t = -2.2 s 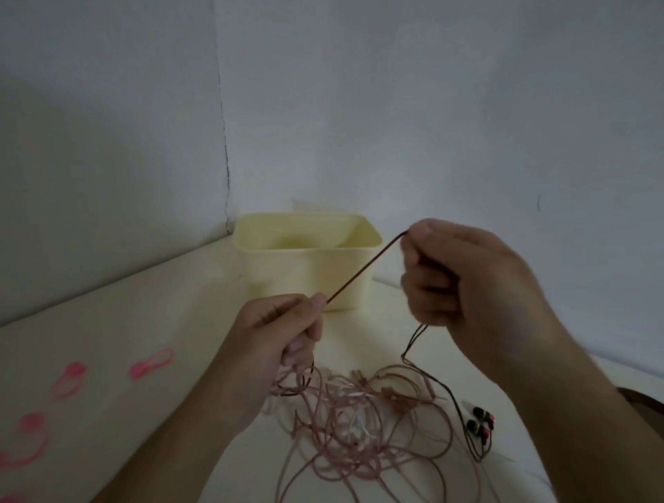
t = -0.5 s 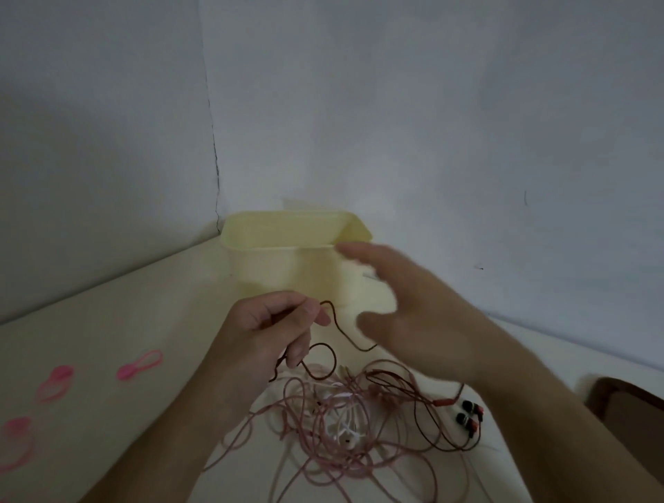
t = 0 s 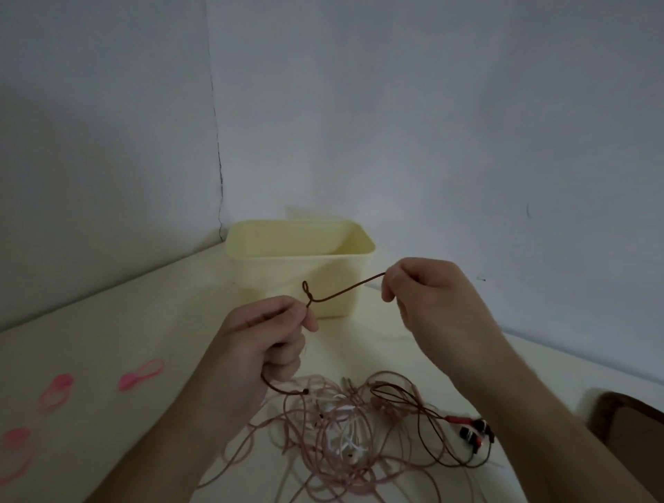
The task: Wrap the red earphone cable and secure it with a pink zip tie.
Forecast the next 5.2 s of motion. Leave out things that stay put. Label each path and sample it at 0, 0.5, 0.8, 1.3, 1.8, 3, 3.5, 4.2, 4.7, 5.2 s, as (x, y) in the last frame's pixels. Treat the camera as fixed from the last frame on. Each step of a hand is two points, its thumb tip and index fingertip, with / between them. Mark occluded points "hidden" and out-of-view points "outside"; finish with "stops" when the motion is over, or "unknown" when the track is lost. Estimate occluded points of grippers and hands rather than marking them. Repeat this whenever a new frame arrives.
red earphone cable: (358, 285) (383, 273) (374, 281) (432, 433) (372, 280) (308, 319) (328, 310) (329, 321) (330, 332) (303, 297)
left hand: (304, 316)/(313, 334) (293, 298)/(298, 324) (273, 284)/(274, 314) (313, 307)/(321, 344) (306, 313)/(317, 322) (299, 306)/(311, 286) (318, 325)/(343, 321) (335, 333)/(348, 325) (327, 324)/(343, 338) (304, 309)/(314, 290)
right hand: (396, 274)/(389, 305) (446, 261)/(462, 284) (443, 274)/(424, 284) (332, 356)/(304, 298) (405, 278)/(390, 299) (320, 345)/(330, 369) (347, 298)/(355, 326) (349, 308)/(354, 333) (343, 304)/(351, 331) (330, 342)/(323, 362)

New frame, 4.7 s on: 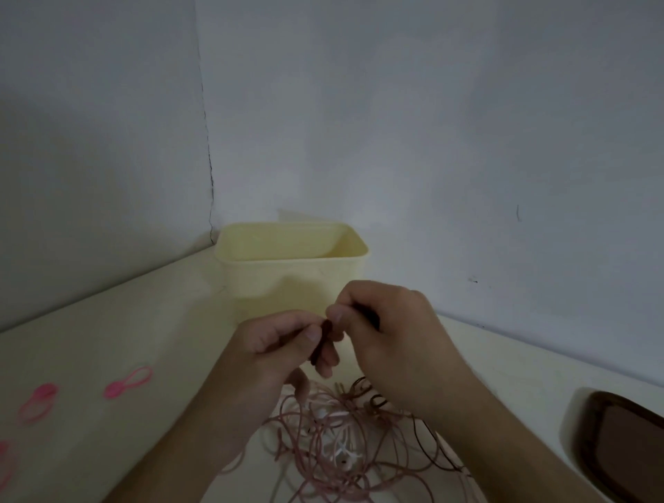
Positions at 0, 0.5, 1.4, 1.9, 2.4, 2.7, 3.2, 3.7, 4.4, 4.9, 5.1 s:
red earphone cable: (323, 337) (295, 302) (316, 352) (301, 297) (302, 306) (303, 310) (280, 300) (300, 313) (296, 312) (304, 316) (310, 318)
left hand: (320, 329)/(336, 344) (296, 314)/(306, 295) (315, 323)/(337, 351) (290, 315)/(315, 287) (309, 327)/(316, 301) (305, 324)/(314, 316) (285, 312)/(292, 304) (309, 323)/(314, 314) (306, 324)/(310, 312) (313, 329)/(316, 316) (317, 334)/(321, 321)
right hand: (336, 308)/(344, 335) (322, 347)/(316, 368) (323, 318)/(336, 344) (327, 333)/(325, 363) (334, 313)/(350, 337) (368, 286)/(372, 310) (415, 269)/(436, 311) (346, 323)/(346, 332) (390, 287)/(408, 336) (367, 307)/(365, 330) (343, 324)/(344, 338)

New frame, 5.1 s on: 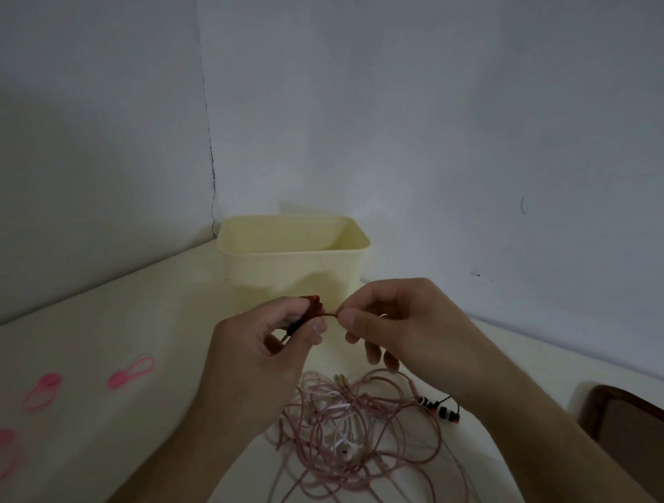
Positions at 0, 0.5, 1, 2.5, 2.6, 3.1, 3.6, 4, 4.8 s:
red earphone cable: (311, 309) (311, 310) (310, 311) (246, 284) (246, 282) (255, 287) (289, 294) (320, 315) (327, 317)
left hand: (319, 326)/(323, 313) (318, 326)/(326, 316) (319, 327)/(325, 317) (253, 291)/(260, 288) (252, 290)/(259, 288) (262, 295)/(270, 294) (299, 306)/(305, 295) (326, 327)/(332, 324) (315, 311)/(341, 319)
right hand: (345, 315)/(345, 329) (364, 314)/(361, 313) (362, 322)/(359, 319) (447, 255)/(468, 274) (438, 257)/(455, 273) (434, 259)/(393, 222) (425, 325)/(424, 336) (338, 329)/(336, 345) (336, 323)/(350, 351)

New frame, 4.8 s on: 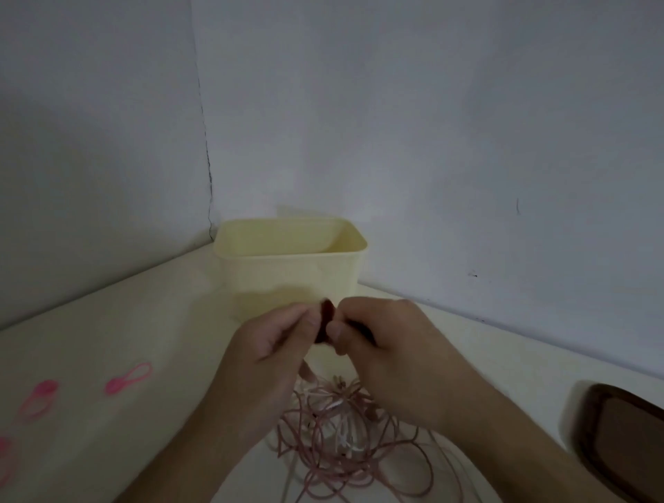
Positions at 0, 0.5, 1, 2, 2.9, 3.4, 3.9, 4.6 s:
red earphone cable: (325, 319) (316, 296) (330, 323) (328, 323) (324, 313) (329, 334) (333, 333) (330, 355)
left hand: (313, 313)/(339, 322) (306, 316)/(328, 285) (325, 362)/(353, 313) (334, 344)/(349, 333) (325, 327)/(334, 320) (333, 342)/(340, 331) (322, 311)/(328, 343) (324, 330)/(330, 324)
right hand: (334, 326)/(348, 354) (345, 327)/(340, 349) (317, 335)/(330, 330) (331, 351)/(337, 336) (337, 316)/(335, 323) (349, 326)/(346, 318) (337, 330)/(338, 315) (341, 333)/(346, 334)

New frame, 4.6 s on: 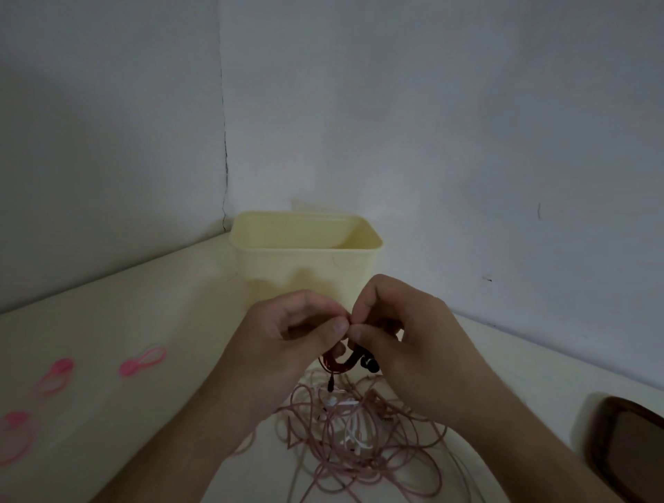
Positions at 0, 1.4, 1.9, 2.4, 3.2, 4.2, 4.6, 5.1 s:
red earphone cable: (345, 351) hidden hidden (276, 332) (323, 318) (339, 332) (346, 331) (345, 336)
pink zip tie: (141, 361) (141, 361) (187, 330) (254, 285) (344, 308) (362, 317) (368, 321) (367, 321)
right hand: (357, 329)/(363, 330) (217, 296)/(190, 293) (106, 362)/(104, 351) (251, 272)/(250, 286) (359, 303)/(345, 318) (337, 314)/(351, 325) (341, 311)/(360, 318) (346, 319)/(358, 319)

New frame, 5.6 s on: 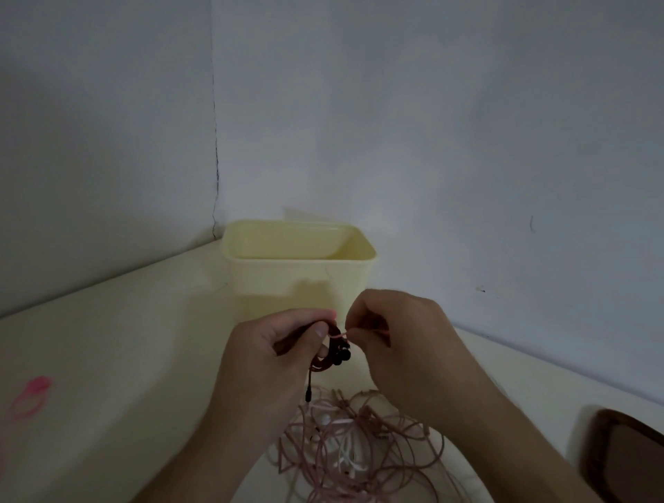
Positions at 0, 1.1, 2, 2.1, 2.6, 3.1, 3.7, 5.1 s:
pink zip tie: (340, 332) (343, 317) (340, 316) (341, 315) (333, 316) (323, 316) (324, 312) (333, 327)
left hand: (318, 326)/(337, 315) (327, 332)/(340, 309) (330, 328)/(341, 305) (333, 334)/(343, 308) (329, 328)/(336, 297) (321, 331)/(333, 298) (320, 329)/(329, 298) (326, 341)/(349, 319)
right hand: (357, 328)/(351, 336) (351, 325)/(348, 327) (335, 342)/(328, 331) (341, 337)/(330, 328) (337, 335)/(335, 322) (332, 340)/(338, 317) (336, 326)/(333, 324) (341, 312)/(352, 324)

